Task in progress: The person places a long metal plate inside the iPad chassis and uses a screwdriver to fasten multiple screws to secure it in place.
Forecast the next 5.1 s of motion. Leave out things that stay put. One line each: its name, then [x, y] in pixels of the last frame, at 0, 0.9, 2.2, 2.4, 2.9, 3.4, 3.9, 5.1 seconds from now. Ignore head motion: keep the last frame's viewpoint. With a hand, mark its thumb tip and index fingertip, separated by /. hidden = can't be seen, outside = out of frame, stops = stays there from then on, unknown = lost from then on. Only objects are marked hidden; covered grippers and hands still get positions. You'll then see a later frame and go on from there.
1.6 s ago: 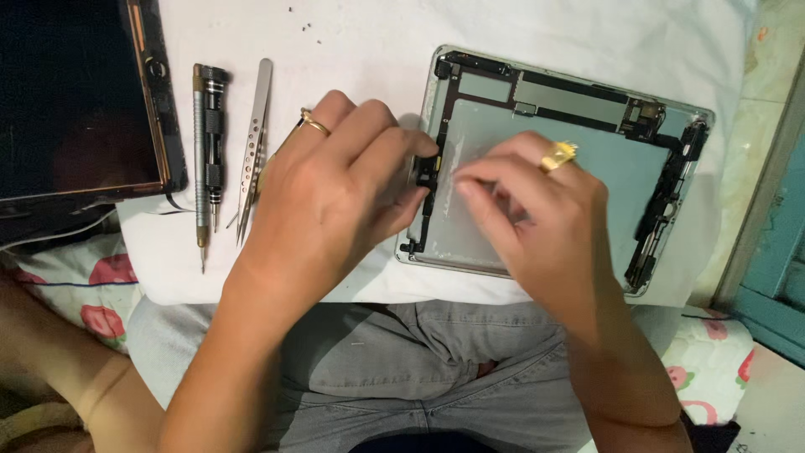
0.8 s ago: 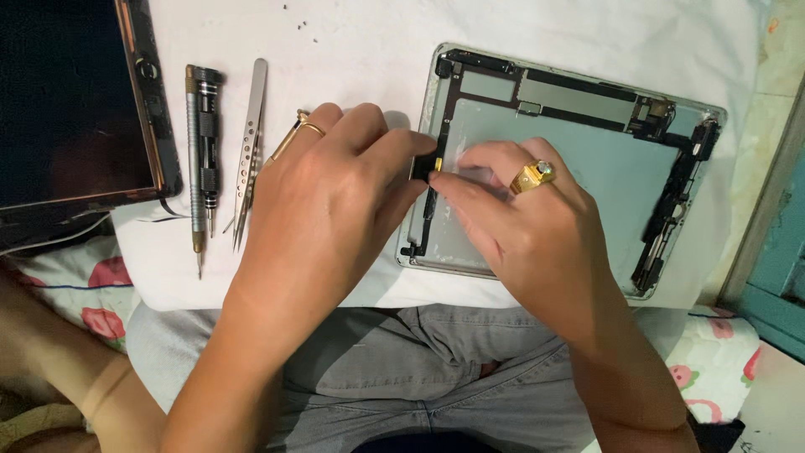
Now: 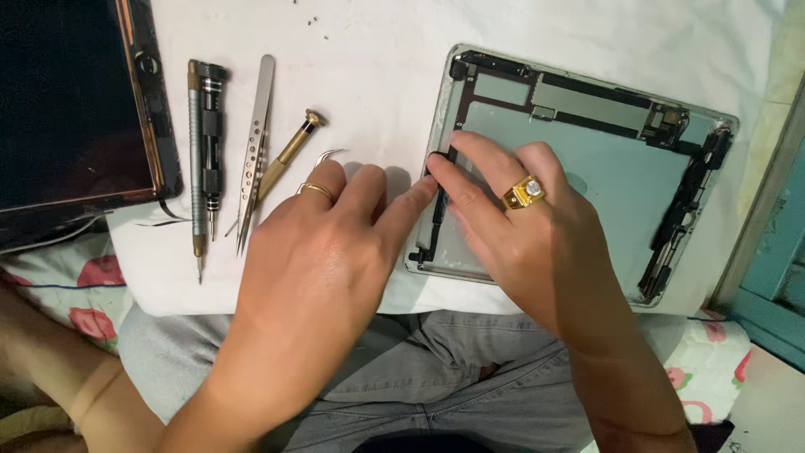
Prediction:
left hand: [365, 221]/[417, 174] [399, 248]/[429, 188] [396, 249]/[436, 186] [393, 250]/[438, 184] [398, 251]/[442, 185] [419, 251]/[434, 189] [403, 253]/[437, 187] [294, 123]/[302, 116]
right hand: [471, 183]/[439, 165] [479, 187]/[451, 164] [492, 191]/[461, 154] [502, 205]/[462, 158] [501, 188]/[455, 177] [481, 183]/[450, 169] [504, 190]/[458, 182] [515, 195]/[461, 188]

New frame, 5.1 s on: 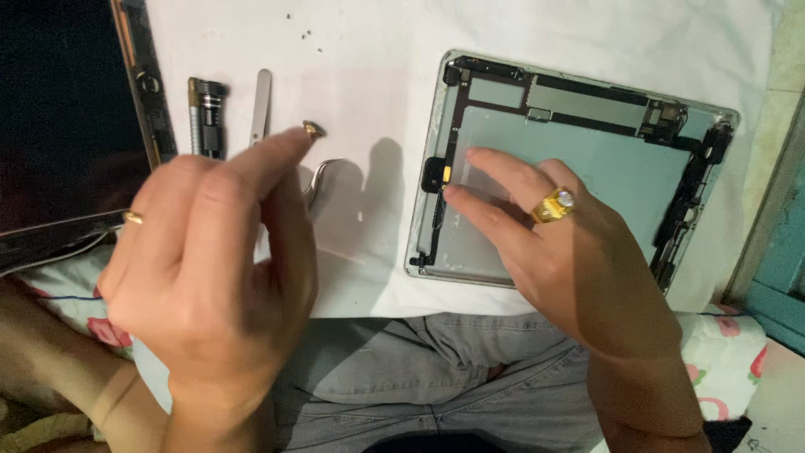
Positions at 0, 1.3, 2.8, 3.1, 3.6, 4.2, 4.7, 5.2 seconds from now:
long metal plate: hidden hidden [363, 188] [356, 171] [364, 175] [365, 162] [364, 164] [377, 161]
left hand: [289, 148]/[297, 139] [437, 18]/[449, 17] [352, 141]/[360, 127] [340, 136]/[338, 116] [351, 136]/[350, 122] [352, 127]/[352, 122] [354, 137]/[353, 128] [370, 136]/[367, 127]
right hand: [512, 204]/[458, 198] [523, 205]/[488, 193] [458, 206]/[457, 177] [487, 185]/[440, 179] [473, 178]/[430, 178] [477, 191]/[451, 172] [481, 217]/[429, 194] [467, 207]/[428, 188]

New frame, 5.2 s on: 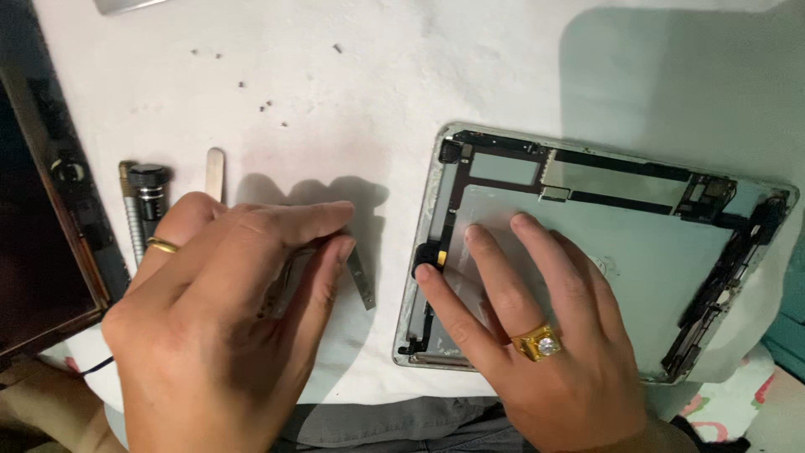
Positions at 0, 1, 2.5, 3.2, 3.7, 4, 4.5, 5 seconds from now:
long metal plate: [353, 260] [429, 318] [442, 288] [462, 259] [462, 251] [450, 243] [452, 245] [455, 249]
left hand: [345, 226]/[340, 218] [416, 301]/[425, 268] [447, 272]/[458, 267] [345, 371]/[370, 367] [376, 368]/[440, 303] [385, 369]/[439, 303] [356, 368]/[439, 302] [368, 369]/[437, 305]
right hand: [466, 282]/[420, 261] [422, 352]/[433, 333] [460, 287]/[462, 276] [459, 271]/[461, 288] [455, 263]/[461, 275] [446, 263]/[462, 274] [490, 257]/[462, 207] [486, 261]/[480, 221]

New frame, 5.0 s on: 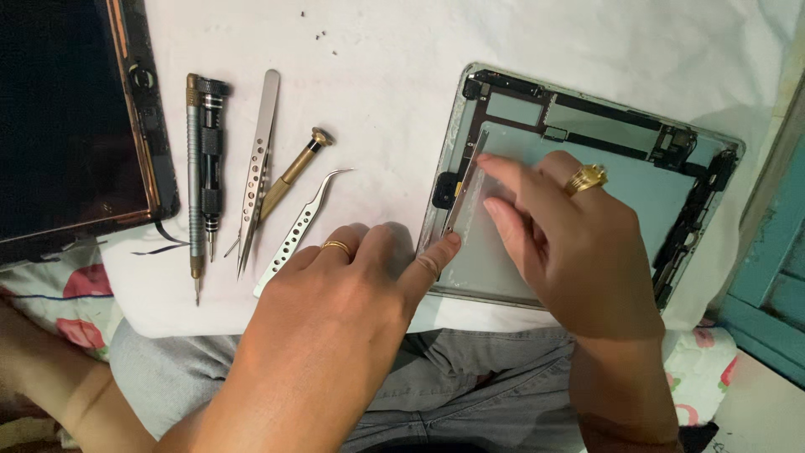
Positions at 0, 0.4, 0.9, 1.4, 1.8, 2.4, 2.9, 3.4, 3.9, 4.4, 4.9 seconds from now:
long metal plate: [465, 184] [469, 185] [492, 214] [474, 217] [499, 237] [507, 196] [497, 178] [472, 190] [464, 188] [467, 181] [465, 181]
left hand: [384, 294]/[448, 236] [378, 299]/[446, 239] [377, 304]/[449, 244] [448, 204]/[428, 199] [490, 238]/[484, 202] [468, 238]/[458, 261] [464, 223]/[446, 260] [456, 234]/[439, 281] [411, 228]/[421, 269] [414, 216]/[427, 246] [422, 214]/[432, 230]
right hand: [491, 196]/[488, 160] [494, 191]/[496, 135] [541, 185]/[539, 191] [507, 253]/[527, 267] [495, 240]/[504, 264] [506, 198]/[491, 236] [513, 199]/[508, 179] [501, 216]/[482, 167] [508, 204]/[470, 165] [500, 205]/[471, 160] [491, 215]/[473, 162]

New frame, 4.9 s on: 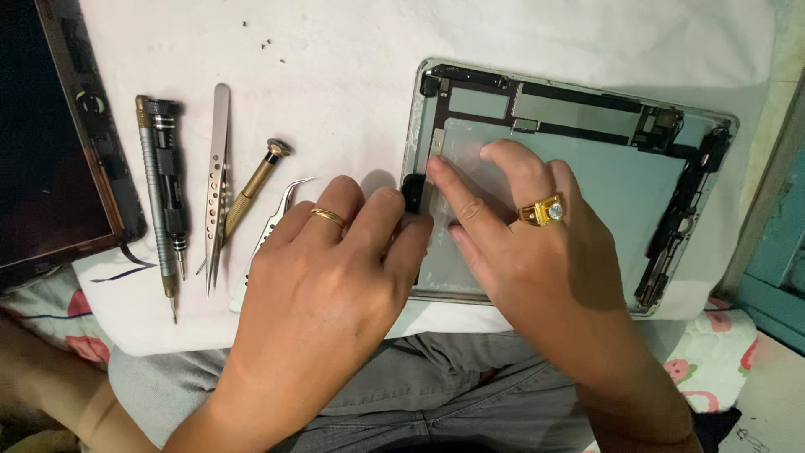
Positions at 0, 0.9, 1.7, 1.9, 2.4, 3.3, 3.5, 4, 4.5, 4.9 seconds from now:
long metal plate: [429, 182] [431, 185] [432, 180] [431, 182] [432, 182] [432, 182] [431, 185] [431, 187] [480, 229] [451, 229]
left hand: [382, 221]/[395, 236] [374, 220]/[397, 240] [379, 208]/[399, 233] [383, 211]/[400, 230] [368, 214]/[385, 251] [370, 225]/[392, 250] [387, 240]/[402, 241] [397, 252]/[407, 246] [403, 269]/[390, 257] [404, 228]/[391, 230]
right hand: [465, 214]/[437, 162] [486, 186]/[431, 158] [482, 181]/[432, 154] [475, 187]/[436, 157] [479, 191]/[444, 164] [471, 186]/[444, 161] [462, 192]/[443, 161] [468, 210]/[438, 169] [550, 215]/[545, 198] [493, 232]/[493, 218]

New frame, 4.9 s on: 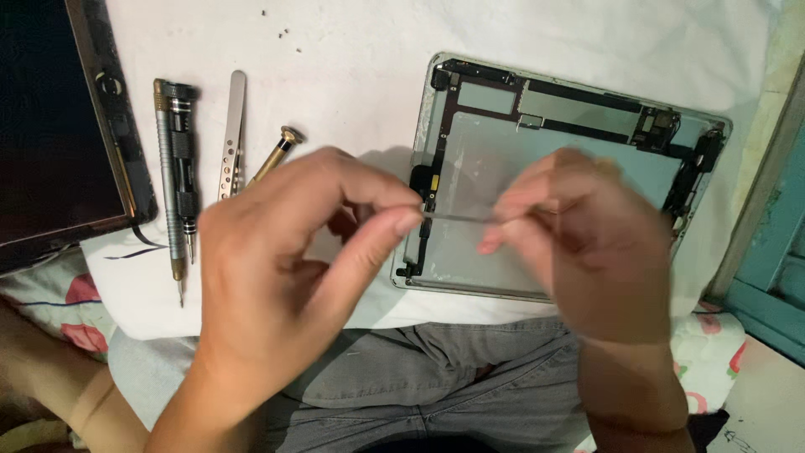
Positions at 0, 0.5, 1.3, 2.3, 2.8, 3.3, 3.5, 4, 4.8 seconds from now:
long metal plate: [460, 218] [464, 217] [458, 184] [456, 196] [456, 229] [456, 208] [453, 198] [445, 200] [439, 179]
left hand: [419, 212]/[406, 215] [433, 224]/[432, 194] [357, 245]/[376, 229] [424, 236]/[390, 258] [416, 247]/[389, 271] [428, 248]/[406, 262] [419, 239]/[395, 248] [346, 264]/[356, 272] [382, 277]/[419, 223]
right hand: [498, 224]/[499, 209] [460, 227]/[460, 238] [462, 190]/[457, 223] [497, 195]/[501, 146] [487, 205]/[483, 203] [473, 211]/[463, 217] [464, 201]/[458, 227] [459, 196]/[453, 229] [448, 178]/[453, 209]

